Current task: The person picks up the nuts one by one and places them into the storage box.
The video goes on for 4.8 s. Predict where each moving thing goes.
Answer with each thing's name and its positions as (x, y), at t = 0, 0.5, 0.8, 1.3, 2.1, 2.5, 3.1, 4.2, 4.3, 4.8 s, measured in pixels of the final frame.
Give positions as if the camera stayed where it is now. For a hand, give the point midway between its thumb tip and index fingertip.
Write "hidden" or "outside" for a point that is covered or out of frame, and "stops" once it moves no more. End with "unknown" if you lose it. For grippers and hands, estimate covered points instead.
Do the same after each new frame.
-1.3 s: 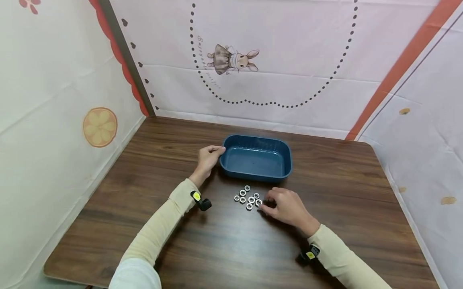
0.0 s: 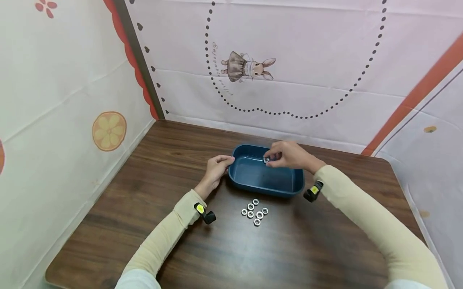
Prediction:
silver hex nut: (267, 160) (247, 158) (245, 161) stops
silver hex nut: (265, 211) (265, 211) (265, 211) (265, 211) (265, 211) (265, 213) (277, 206) (259, 156) (257, 157) (254, 161)
right hand: (263, 163) (243, 161) (241, 163) (254, 150) (264, 212) (263, 217) (273, 210) (255, 159) (254, 159) (249, 165)

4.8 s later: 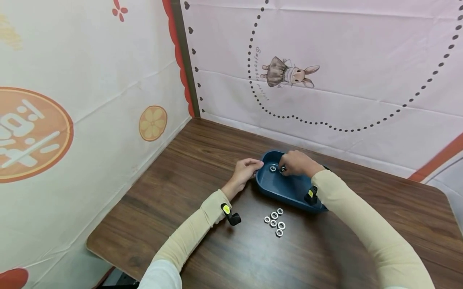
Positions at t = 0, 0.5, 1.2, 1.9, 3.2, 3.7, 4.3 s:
silver hex nut: (279, 233) (279, 233) (279, 233) (279, 231) (300, 200) (299, 173) (292, 171)
right hand: (277, 172) (285, 163) (283, 236) (276, 235) (298, 203) (294, 173) (287, 173)

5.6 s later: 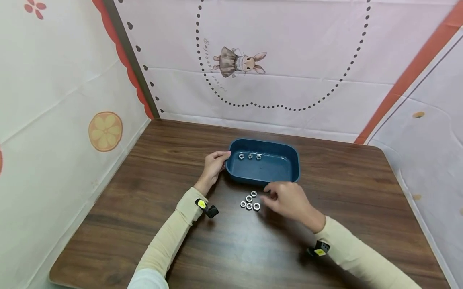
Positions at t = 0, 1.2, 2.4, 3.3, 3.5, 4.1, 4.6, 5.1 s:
silver hex nut: (257, 206) (259, 208) (267, 155) stops
silver hex nut: (249, 206) (249, 206) (249, 206) (249, 206) (249, 206) (249, 206) (249, 206) (260, 179)
right hand: (260, 196) (256, 211) (263, 156) (263, 151) (260, 174) (247, 210) (249, 211) (256, 182)

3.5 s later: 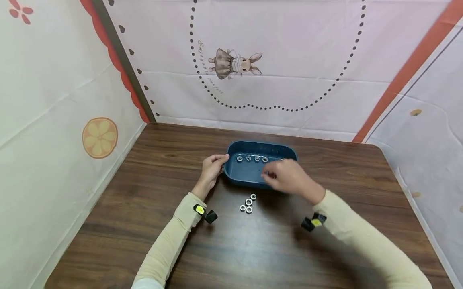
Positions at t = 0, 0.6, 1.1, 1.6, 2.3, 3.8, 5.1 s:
silver hex nut: (249, 210) (249, 210) (248, 210) (259, 182) (243, 162) (242, 166) (242, 166)
silver hex nut: (242, 207) (242, 207) (242, 207) (242, 207) (242, 207) (242, 207) (257, 199)
right hand: (259, 177) (247, 214) (249, 215) (255, 186) (239, 166) (236, 210) (253, 202)

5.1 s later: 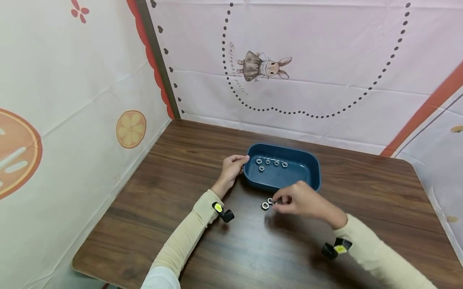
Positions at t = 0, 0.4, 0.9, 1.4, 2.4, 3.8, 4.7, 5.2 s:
silver hex nut: (275, 203) (284, 169) (271, 165) (271, 169) stops
silver hex nut: (265, 206) (265, 206) (265, 206) (265, 206) (265, 206) (290, 180) (281, 166) (280, 168)
right hand: (271, 205) (280, 172) (267, 165) (267, 170) (260, 211) (286, 183) (277, 167) (277, 170)

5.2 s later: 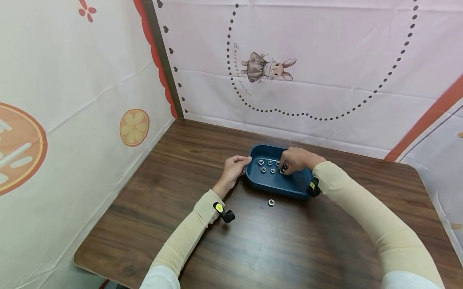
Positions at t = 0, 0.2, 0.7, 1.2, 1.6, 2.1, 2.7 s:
silver hex nut: (271, 202) (271, 202) (271, 202) (271, 202) (270, 202) (280, 200) (295, 168)
right hand: (279, 172) (277, 167) (268, 191) (268, 207) (267, 207) (276, 202) (290, 171)

